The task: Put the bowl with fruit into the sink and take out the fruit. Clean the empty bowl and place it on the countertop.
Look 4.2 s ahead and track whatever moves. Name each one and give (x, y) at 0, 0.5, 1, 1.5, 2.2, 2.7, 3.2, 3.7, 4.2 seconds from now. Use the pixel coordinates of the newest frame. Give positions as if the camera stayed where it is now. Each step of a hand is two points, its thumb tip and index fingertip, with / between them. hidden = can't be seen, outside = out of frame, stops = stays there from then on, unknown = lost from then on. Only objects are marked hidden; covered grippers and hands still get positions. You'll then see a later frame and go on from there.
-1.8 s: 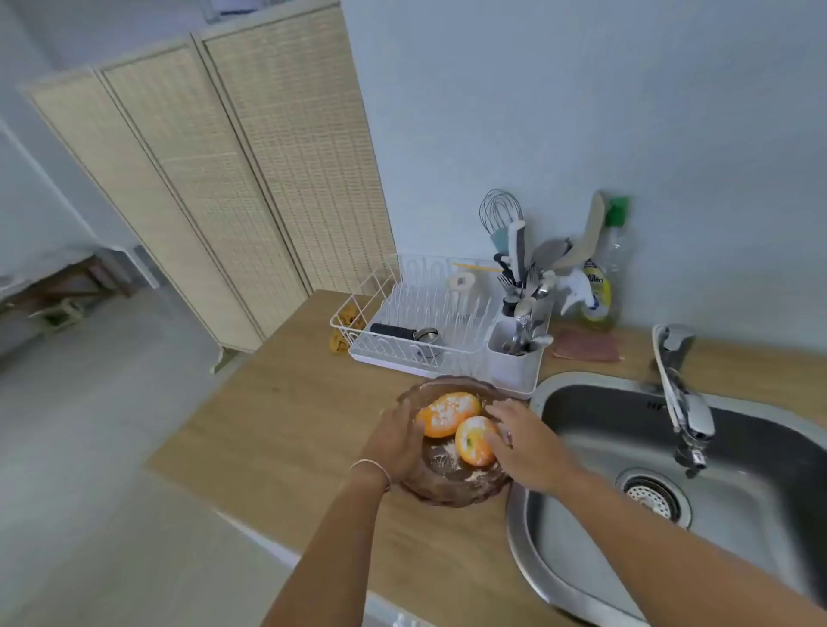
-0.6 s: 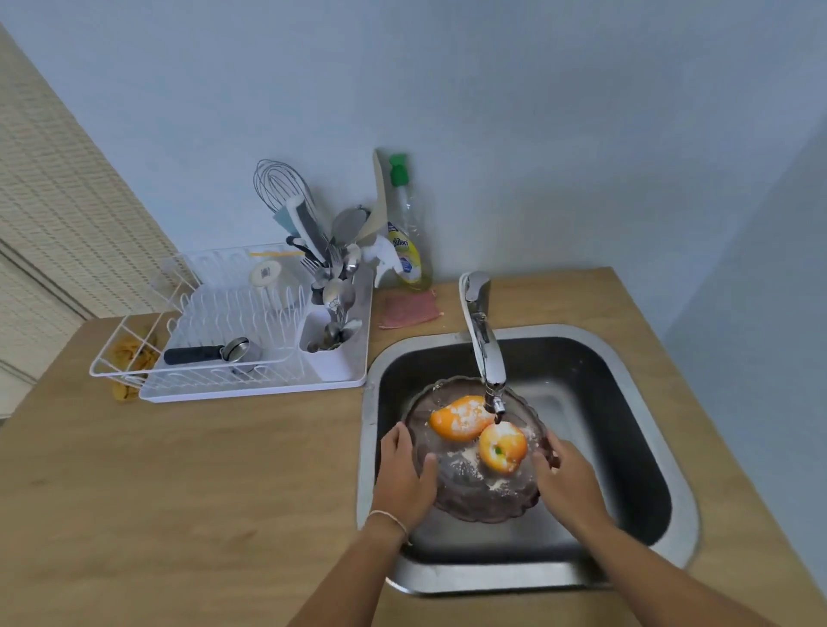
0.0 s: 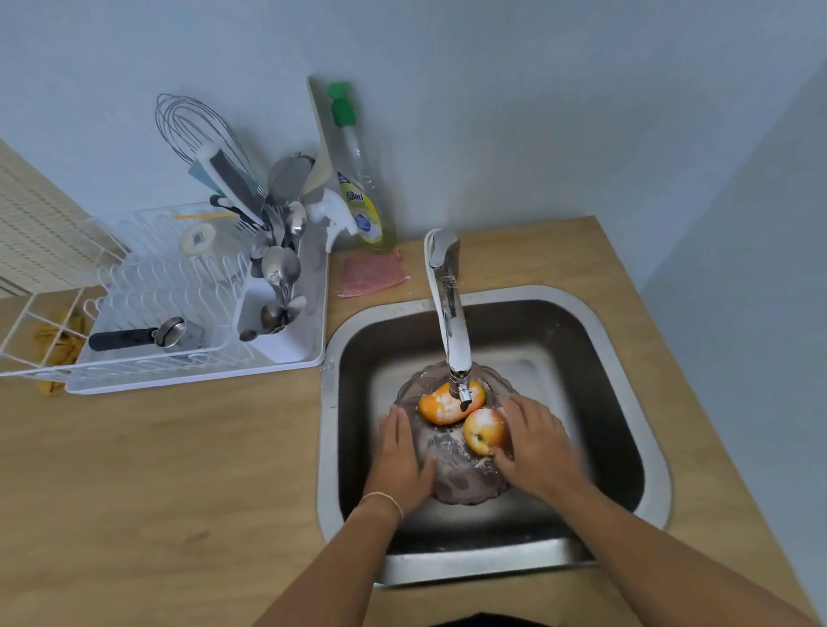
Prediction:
brown scalloped glass bowl: (457, 434) (458, 431) (458, 431) (458, 431) (458, 431) (458, 431) (458, 431) (458, 433) (453, 456)
red-yellow apple: (486, 430) (495, 377) (530, 363) (484, 333) stops
yellow-orange mango: (451, 402) (449, 400) (449, 400) (445, 401) (529, 339) (537, 363) stops
left hand: (436, 449)/(400, 403) (441, 457)/(425, 409) (440, 457)/(424, 411) (439, 457)/(426, 411) (442, 457)/(432, 414) (439, 460)/(430, 416) (438, 470)/(437, 432) (445, 479)/(437, 472) (437, 486)/(426, 442)
right hand: (495, 453)/(501, 406) (485, 414)/(500, 366) (521, 398)/(544, 365) (471, 431)/(460, 384) (529, 369)/(553, 331) (464, 284)/(472, 262) (429, 249)/(443, 242) (478, 287)/(477, 297) (485, 488)/(483, 459)

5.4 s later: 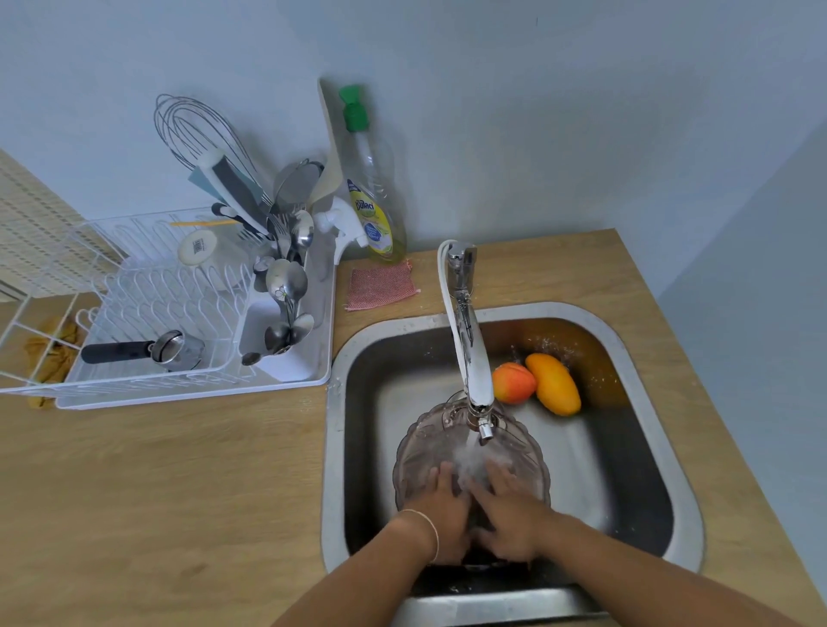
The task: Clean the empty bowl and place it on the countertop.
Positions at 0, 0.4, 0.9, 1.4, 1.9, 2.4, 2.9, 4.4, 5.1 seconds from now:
brown scalloped glass bowl: (472, 480) (475, 487) (475, 488) (473, 488) (478, 485) (473, 484) (474, 485) (471, 484) (426, 425)
left hand: (464, 526)/(461, 467) (441, 484)/(439, 434) (446, 497)/(440, 452) (458, 529)/(447, 469) (484, 552)/(472, 502) (445, 509)/(433, 452) (454, 537)/(451, 484) (440, 480)/(399, 438) (421, 437)/(394, 377)
right hand: (481, 532)/(472, 474) (518, 525)/(525, 492) (510, 500)/(483, 452) (506, 498)/(478, 453) (495, 537)/(474, 475) (507, 530)/(504, 502) (495, 548)/(488, 493) (502, 480)/(537, 449) (410, 450)/(415, 432)

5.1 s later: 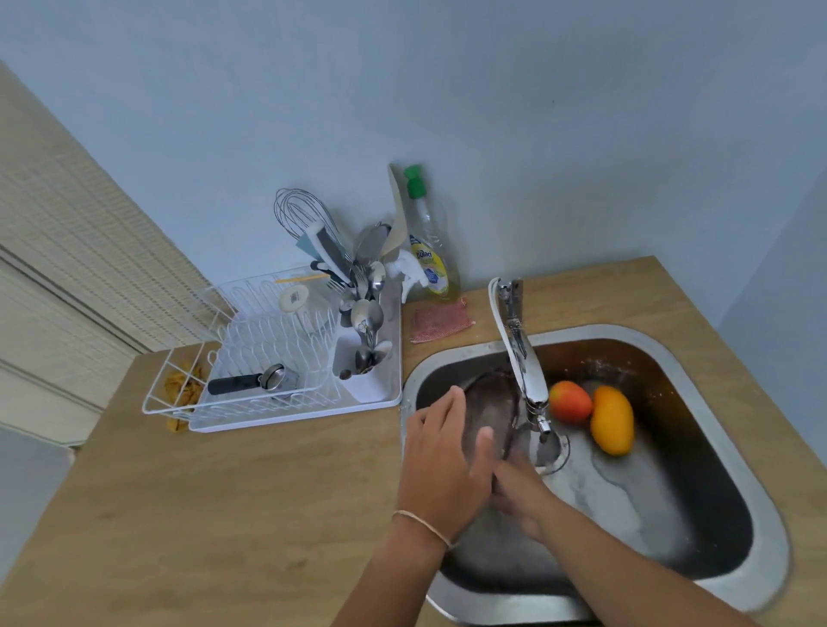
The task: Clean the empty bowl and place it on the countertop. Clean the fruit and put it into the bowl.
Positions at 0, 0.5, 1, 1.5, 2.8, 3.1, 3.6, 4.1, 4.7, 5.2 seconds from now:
brown scalloped glass bowl: (488, 427) (395, 481) (371, 486) (362, 488) stops
red-yellow apple: (570, 402) (570, 402) (570, 402) (570, 402) hidden hidden hidden (518, 438) (515, 445) (534, 449)
yellow-orange mango: (612, 419) (612, 419) (612, 419) (603, 434) (523, 450) (517, 454) (517, 444) (389, 412) (391, 473) (391, 473)
left hand: (486, 424)/(459, 380) (342, 486)/(326, 468) (329, 490)/(301, 494) (525, 460)/(512, 434) (524, 445)/(507, 442) (502, 430)/(502, 439) (516, 431)/(500, 425) (402, 400)/(369, 401) (504, 448)/(487, 422) (531, 439)/(528, 441)
right hand: (476, 459)/(478, 446) (446, 445)/(463, 417) (429, 464)/(442, 425) (617, 452)/(625, 425) (552, 424)/(539, 430) (552, 438)/(542, 454) (549, 434)/(533, 499) (536, 445)/(530, 425) (530, 431)/(524, 431) (547, 440)/(541, 419)

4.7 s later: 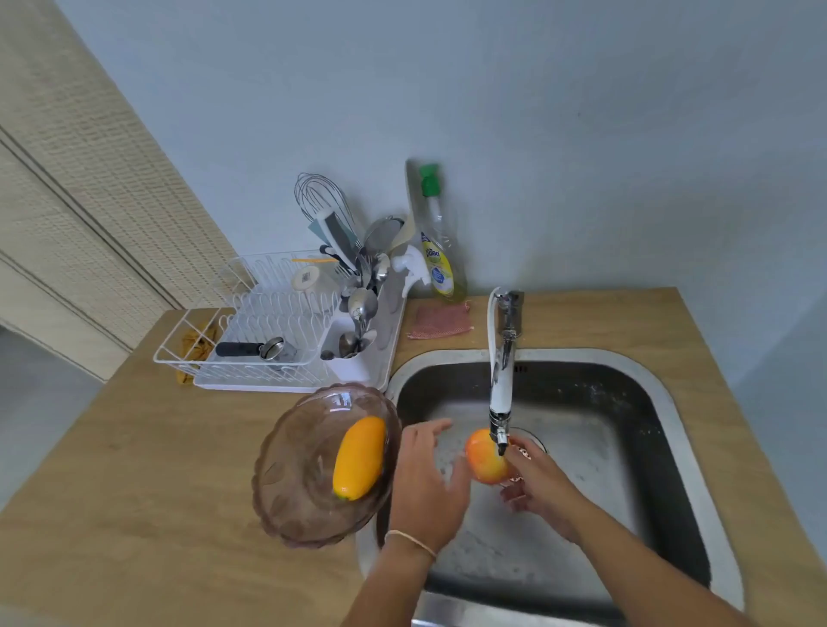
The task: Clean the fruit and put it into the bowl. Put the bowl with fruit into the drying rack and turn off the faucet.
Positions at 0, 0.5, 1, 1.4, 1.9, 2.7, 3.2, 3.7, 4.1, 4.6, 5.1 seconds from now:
brown scalloped glass bowl: (326, 465) (326, 465) (326, 465) (326, 465) (326, 465) (326, 465) (329, 464) (298, 464) (209, 365) (259, 321) (260, 314)
red-yellow apple: (490, 456) (506, 466) (494, 453) (498, 452) (503, 454) (434, 449) (307, 450) (296, 483) (207, 384) (256, 332) (252, 331)
yellow-orange mango: (360, 458) (360, 458) (360, 458) (360, 458) (360, 458) (360, 458) (359, 457) (333, 445) (246, 352) (292, 314) (295, 308)
left hand: (461, 454)/(450, 425) (494, 451)/(493, 452) (489, 440)/(489, 434) (493, 438)/(497, 441) (496, 450)/(499, 435) (433, 459)/(409, 415) (314, 461)/(284, 438) (231, 456)/(241, 450) (146, 351)/(140, 369) (200, 305)/(204, 322) (380, 488)/(381, 451)
right hand: (501, 444)/(497, 443) (510, 455)/(511, 434) (500, 443)/(505, 430) (526, 441)/(498, 473) (525, 434)/(502, 461) (456, 441)/(435, 455) (370, 448)/(396, 419) (344, 450)/(372, 417) (229, 343)/(261, 330) (273, 295)/(313, 297) (423, 512)/(411, 499)

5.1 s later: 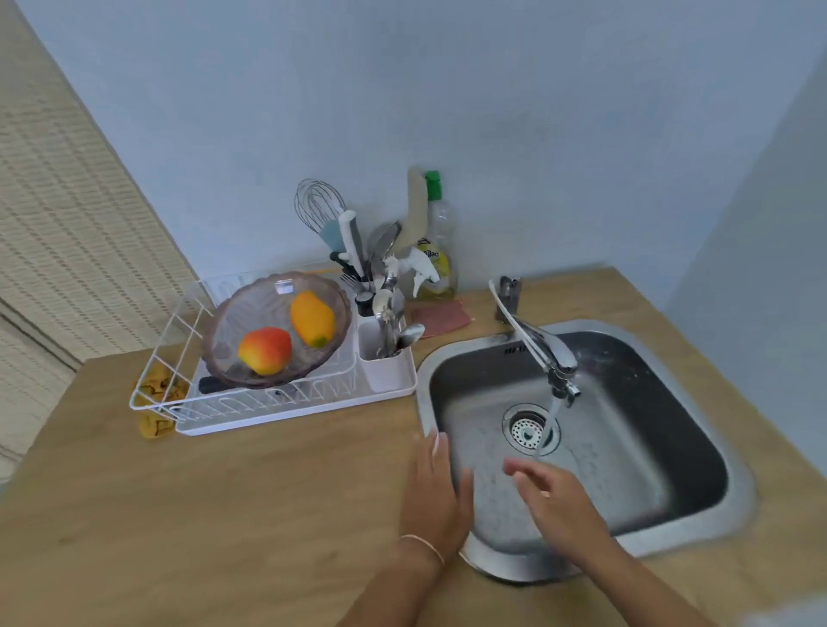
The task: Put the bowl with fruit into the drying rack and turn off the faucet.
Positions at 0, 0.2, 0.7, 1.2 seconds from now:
chrome faucet lever: (508, 292) (508, 292) (514, 293) (525, 289)
left hand: (471, 466)/(443, 440) (488, 482)/(450, 452) stops
right hand: (517, 476)/(501, 468) (607, 393)/(590, 385) (499, 319)/(512, 289) (495, 363)/(498, 327)

